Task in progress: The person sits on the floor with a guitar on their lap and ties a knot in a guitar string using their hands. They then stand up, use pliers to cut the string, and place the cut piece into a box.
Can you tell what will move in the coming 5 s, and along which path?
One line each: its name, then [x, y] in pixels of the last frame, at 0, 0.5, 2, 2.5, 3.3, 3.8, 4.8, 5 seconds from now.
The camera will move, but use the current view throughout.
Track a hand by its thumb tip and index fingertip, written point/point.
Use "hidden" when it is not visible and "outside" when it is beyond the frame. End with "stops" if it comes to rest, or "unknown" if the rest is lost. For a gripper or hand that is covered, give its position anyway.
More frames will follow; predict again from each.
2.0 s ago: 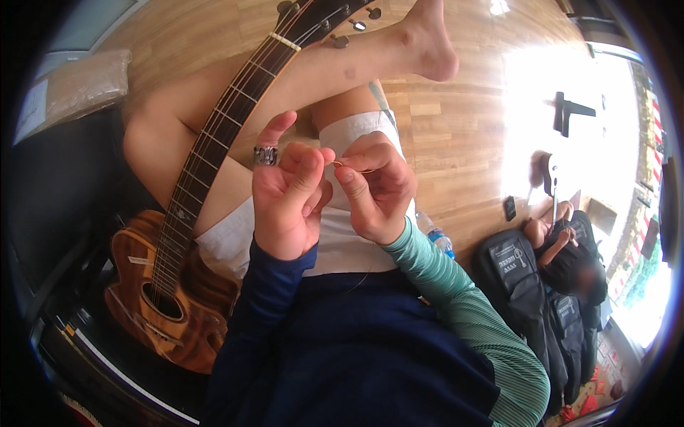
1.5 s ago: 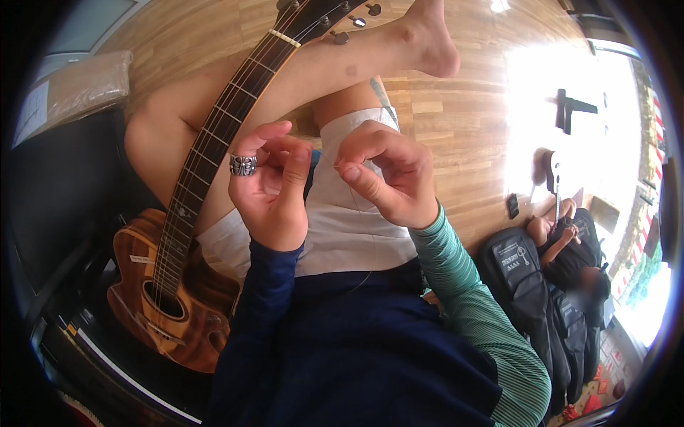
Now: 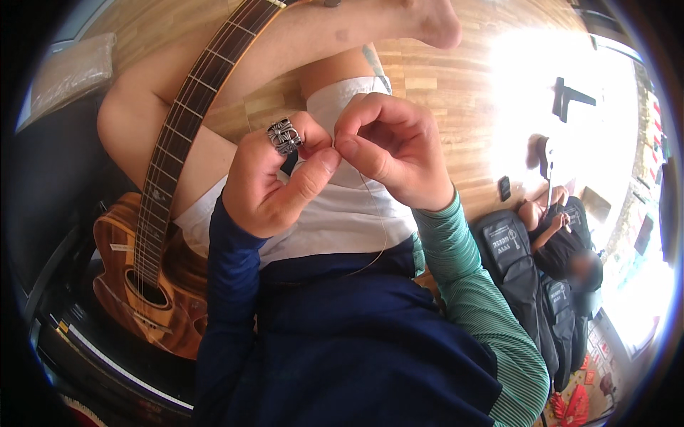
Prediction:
thin metal guitar string: [363, 179] [378, 195] [361, 162] [300, 159] [304, 152] [365, 178] [334, 165] [329, 166]
left hand: [330, 156]/[323, 163] [316, 161]/[305, 175] [281, 153]/[271, 167] [279, 155]/[265, 175] [273, 136]/[264, 156] [297, 159]/[297, 163] [322, 168]/[312, 168] [325, 167]/[320, 167]
right hand: [345, 148]/[343, 140] [330, 159]/[336, 150] [342, 122]/[342, 149] [329, 136]/[339, 144] [324, 151]/[321, 146] [339, 148]/[335, 151] [334, 156]/[340, 158] [332, 157]/[337, 159]

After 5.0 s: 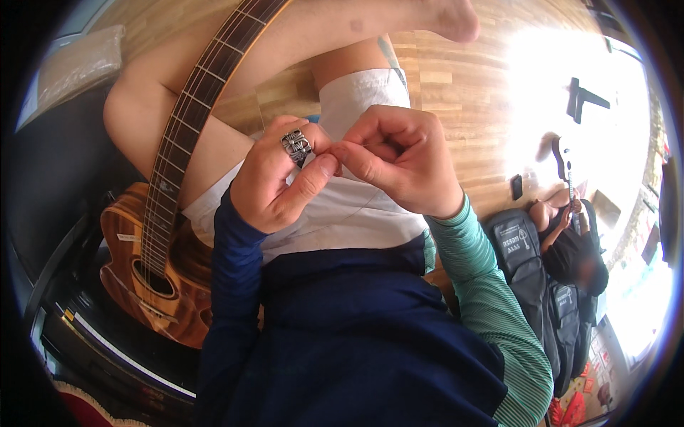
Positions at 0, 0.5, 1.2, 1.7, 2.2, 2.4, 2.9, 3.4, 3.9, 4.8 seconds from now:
thin metal guitar string: [342, 160] [353, 159] [360, 153] [366, 153] [371, 158] [370, 158] [372, 159] [376, 154] [382, 150] [383, 141]
left hand: [338, 161]/[332, 161] [327, 151]/[323, 178] [325, 143]/[350, 155] [330, 148]/[356, 162] [331, 158]/[357, 175] [332, 161]/[364, 175] [337, 169]/[373, 173] [327, 150]/[364, 155] [332, 155]/[359, 163] [342, 157]/[359, 161]
right hand: [345, 151]/[350, 153] [349, 133]/[350, 132] [358, 131]/[361, 130] [370, 141]/[370, 138] [374, 151]/[370, 146] [374, 150]/[369, 146] [374, 151]/[370, 147] [375, 140]/[373, 137] [379, 132]/[376, 128] [381, 127]/[376, 124]

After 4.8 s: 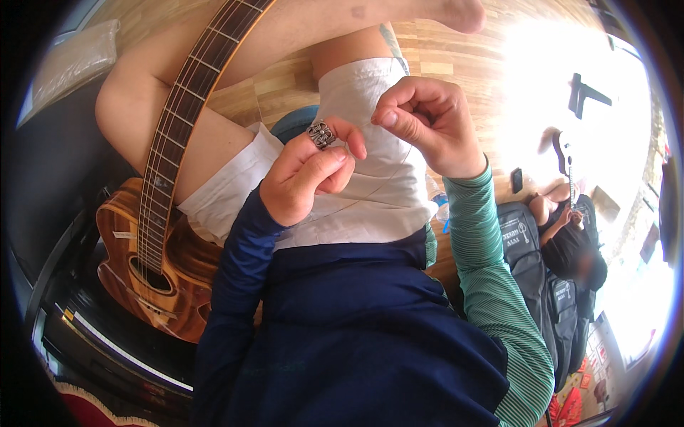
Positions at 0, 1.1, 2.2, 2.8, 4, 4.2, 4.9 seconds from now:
thin metal guitar string: [385, 133] [355, 137] [343, 104] [344, 99] [395, 135] [401, 141] [357, 126]
left hand: [341, 150]/[359, 154] [350, 151]/[353, 144] [339, 115]/[343, 107] [346, 105]/[338, 109] [357, 118]/[353, 110] [364, 123]/[358, 111] [340, 89]/[333, 89]
right hand: [382, 119]/[378, 115] [363, 147]/[366, 139] [350, 103]/[355, 99] [352, 97]/[354, 93] [397, 97]/[406, 99] [406, 102]/[413, 101] [363, 116]/[371, 109]

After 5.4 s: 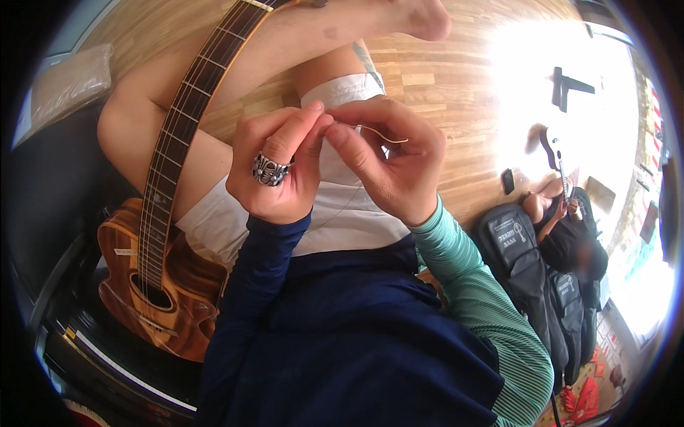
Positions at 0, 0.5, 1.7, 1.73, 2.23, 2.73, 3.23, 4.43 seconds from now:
thin metal guitar string: [358, 133] [355, 162] [378, 187] [378, 187] [394, 181] [403, 142] [406, 128] [418, 158]
left hand: [326, 116]/[321, 98] [327, 118]/[324, 105] [355, 164]/[360, 154] [356, 163]/[359, 153] [370, 151]/[361, 141] [357, 156]/[349, 156] [343, 146]/[344, 136] [338, 174]/[342, 154]
right hand: [335, 133]/[340, 118] [356, 131]/[350, 109] [357, 157]/[372, 146] [357, 156]/[373, 146] [363, 136]/[384, 134] [364, 135]/[376, 127] [374, 132]/[372, 129] [371, 167]/[378, 157]

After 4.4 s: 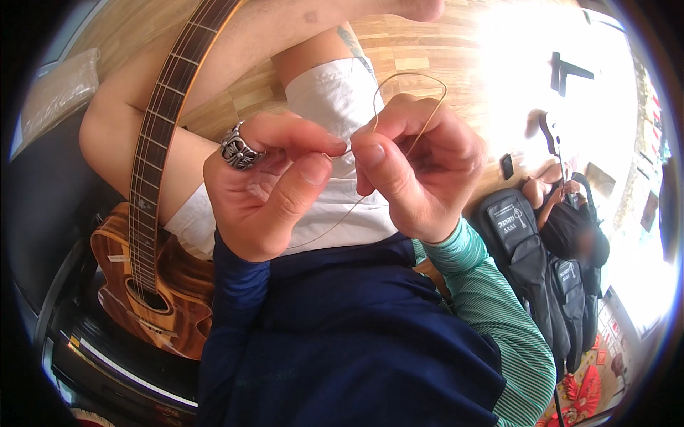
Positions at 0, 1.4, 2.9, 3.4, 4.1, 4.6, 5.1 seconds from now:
thin metal guitar string: [411, 144] [420, 138] [460, 135] [462, 53] [446, 20] outside hidden
brown wooden acoustic guitar: [143, 230] [136, 265] [122, 220] [127, 225] [117, 240] [103, 212] [103, 212]
left hand: [321, 166]/[325, 143] [182, 96]/[137, 75] [102, 106]/[85, 91] [111, 112]/[96, 95] [108, 125]/[72, 131] [216, 81]/[211, 70] [180, 65]/[173, 74]
right hand: [357, 156]/[365, 145] [428, 93]/[427, 123] [498, 98]/[488, 128] [476, 32]/[474, 66] [438, 19]/[438, 48] outside unknown

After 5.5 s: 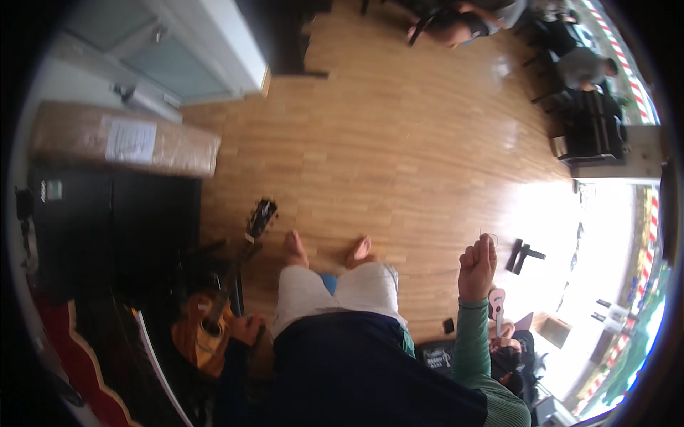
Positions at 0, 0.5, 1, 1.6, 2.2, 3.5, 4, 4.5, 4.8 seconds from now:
thin metal guitar string: [489, 240] [494, 130] [469, 14] outside hidden hidden outside outside outside
left hand: [260, 316]/[261, 318] [319, 221]/[317, 219] [461, 18]/[464, 14] outside outside outside outside outside outside
right hand: [487, 241]/[482, 241] [547, 205]/[543, 202] [465, 13]/[468, 9] outside outside outside outside stops

